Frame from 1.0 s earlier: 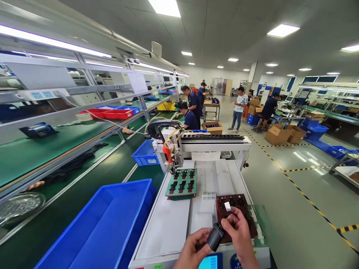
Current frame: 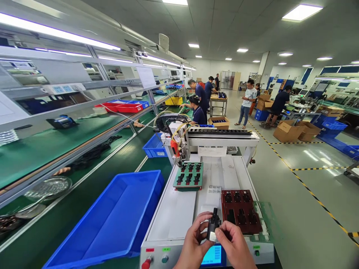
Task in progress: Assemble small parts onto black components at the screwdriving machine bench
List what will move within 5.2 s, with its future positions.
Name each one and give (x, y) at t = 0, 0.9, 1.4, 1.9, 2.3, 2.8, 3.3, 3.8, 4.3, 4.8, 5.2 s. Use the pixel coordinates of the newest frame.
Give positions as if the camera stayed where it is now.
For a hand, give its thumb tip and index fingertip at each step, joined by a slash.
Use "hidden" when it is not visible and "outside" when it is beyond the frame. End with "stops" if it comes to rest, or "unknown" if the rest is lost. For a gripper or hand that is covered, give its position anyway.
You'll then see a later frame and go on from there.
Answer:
white label backing strip: (206, 209) (206, 209) (207, 222) (212, 219) (208, 212) (209, 213) (209, 208) (207, 209) (203, 210) (204, 217) (202, 218)
left hand: (217, 238)/(213, 218) (217, 243)/(214, 220) (204, 246)/(205, 214) (209, 218)/(208, 207) (209, 209)/(208, 208) (216, 214)/(215, 208) (214, 206)/(214, 210) (213, 208)/(213, 207) (210, 204)/(207, 211) (212, 214)/(212, 212) (209, 223)/(213, 211)
right hand: (216, 229)/(219, 239) (215, 232)/(223, 217) unknown

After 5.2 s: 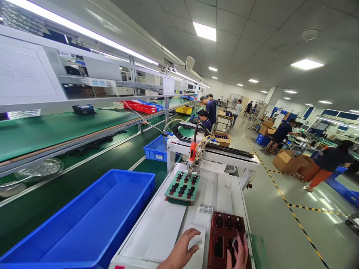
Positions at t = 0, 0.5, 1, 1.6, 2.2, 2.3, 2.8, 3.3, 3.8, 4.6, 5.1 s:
black cylindrical pump: (231, 247) (214, 257) (202, 256) (200, 251) (199, 249) (200, 250) (195, 248) (192, 263) (180, 261) (180, 254) (179, 254)
black cylindrical pump: (242, 251) (242, 251) (242, 251) (242, 251) (242, 251) (242, 251) (242, 253) (227, 252) (194, 256) (194, 247) (194, 247)
small silver sticker: hidden (219, 237) (215, 241) (197, 264) (197, 262) (197, 262) (195, 255) hidden hidden hidden hidden
small silver sticker: hidden (242, 219) (242, 225) (226, 221) hidden hidden hidden (257, 223) (226, 217) (213, 218) hidden
left hand: (195, 250)/(201, 235) (209, 267)/(213, 249) outside/(206, 242) outside/(204, 239) outside/(204, 238) outside/(204, 239) (195, 258)/(198, 238) (205, 268)/(204, 262) outside/(196, 238) (194, 263)/(194, 233) (196, 262)/(195, 233)
right hand: (232, 248)/(237, 237) (228, 236)/(243, 222) (223, 248)/(240, 228) (208, 257)/(225, 227) (209, 257)/(222, 234) (208, 256)/(224, 235) (237, 249)/(248, 237) (239, 238)/(256, 227) (215, 240)/(226, 222) (199, 249)/(215, 221) (197, 249)/(218, 222)

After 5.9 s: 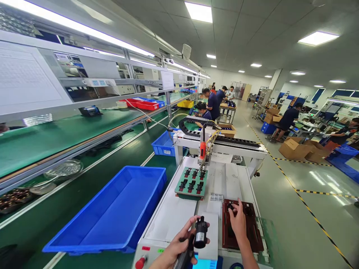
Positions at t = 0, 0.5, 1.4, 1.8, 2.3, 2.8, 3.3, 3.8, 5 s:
black cylindrical pump: (188, 250) (201, 256) (198, 225) (197, 226) (199, 226) (197, 220) (196, 219) (195, 216) (196, 221)
black cylindrical pump: (200, 232) (211, 234) hidden hidden hidden hidden hidden hidden hidden
black cylindrical pump: (232, 208) (223, 219) (212, 226) (212, 226) (212, 227) (212, 223) (209, 221) (207, 215) (208, 222)
small silver sticker: hidden (238, 196) (211, 235) (211, 236) (212, 236) (213, 234) hidden hidden (207, 232)
left hand: (188, 239)/(199, 218) (211, 236)/(215, 225) (211, 238)/(210, 218) (209, 239)/(209, 219) (213, 237)/(210, 218) (201, 230)/(208, 214) (201, 227)/(207, 214) (203, 224)/(202, 210) (208, 235)/(203, 215)
right hand: (231, 206)/(237, 199) (232, 208)/(239, 197) (214, 230)/(215, 242) (212, 233)/(213, 243) (223, 234)/(220, 237) (214, 236)/(217, 232) (214, 230)/(212, 234) (199, 246)/(199, 248) (211, 223)/(215, 236)

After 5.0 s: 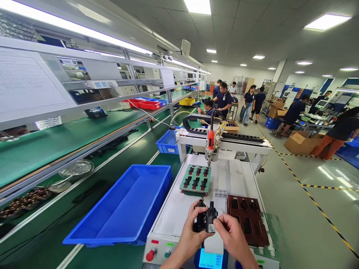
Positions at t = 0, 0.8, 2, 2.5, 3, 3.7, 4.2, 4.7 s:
black cylindrical pump: (200, 217) (201, 216) outside hidden hidden hidden hidden hidden
black cylindrical pump: (211, 218) (213, 217) outside hidden hidden hidden hidden hidden
white label backing strip: (214, 242) (214, 242) (214, 242) (214, 242) (214, 242) (215, 213) (219, 210) (224, 207)
left hand: (213, 231)/(207, 211) (215, 228)/(209, 210) outside outside (224, 243)/(220, 243) (212, 203)/(208, 200) unknown
right hand: (215, 219)/(219, 231) (216, 218)/(220, 230) outside/(261, 262) unknown

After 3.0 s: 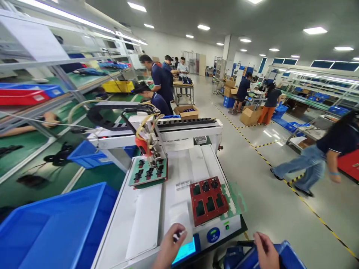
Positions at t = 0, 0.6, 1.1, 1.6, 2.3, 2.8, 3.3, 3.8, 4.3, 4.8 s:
black cylindrical pump: (206, 186) (206, 186) (206, 186) (206, 186) (206, 186) (204, 187) (201, 189) (185, 215) (175, 213) (176, 214)
white label backing strip: (180, 218) (172, 212) (173, 209) (174, 207) (162, 211) (161, 221) outside stops
left hand: (188, 234)/(186, 235) (169, 204)/(167, 201) unknown
right hand: (254, 236)/(255, 237) (188, 216)/(186, 211) unknown

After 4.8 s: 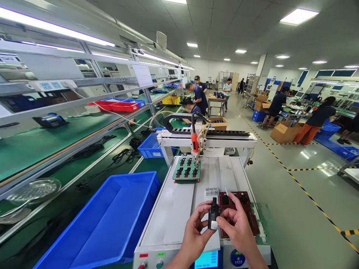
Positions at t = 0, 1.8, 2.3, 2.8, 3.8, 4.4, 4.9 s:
black cylindrical pump: (214, 214) hidden (216, 226) (198, 227) (197, 227) (200, 232) (192, 233)
black cylindrical pump: (243, 198) (243, 198) (243, 198) (243, 198) (238, 199) (219, 227) (207, 228)
small silver sticker: (214, 225) hidden hidden (194, 236) (194, 239) hidden hidden

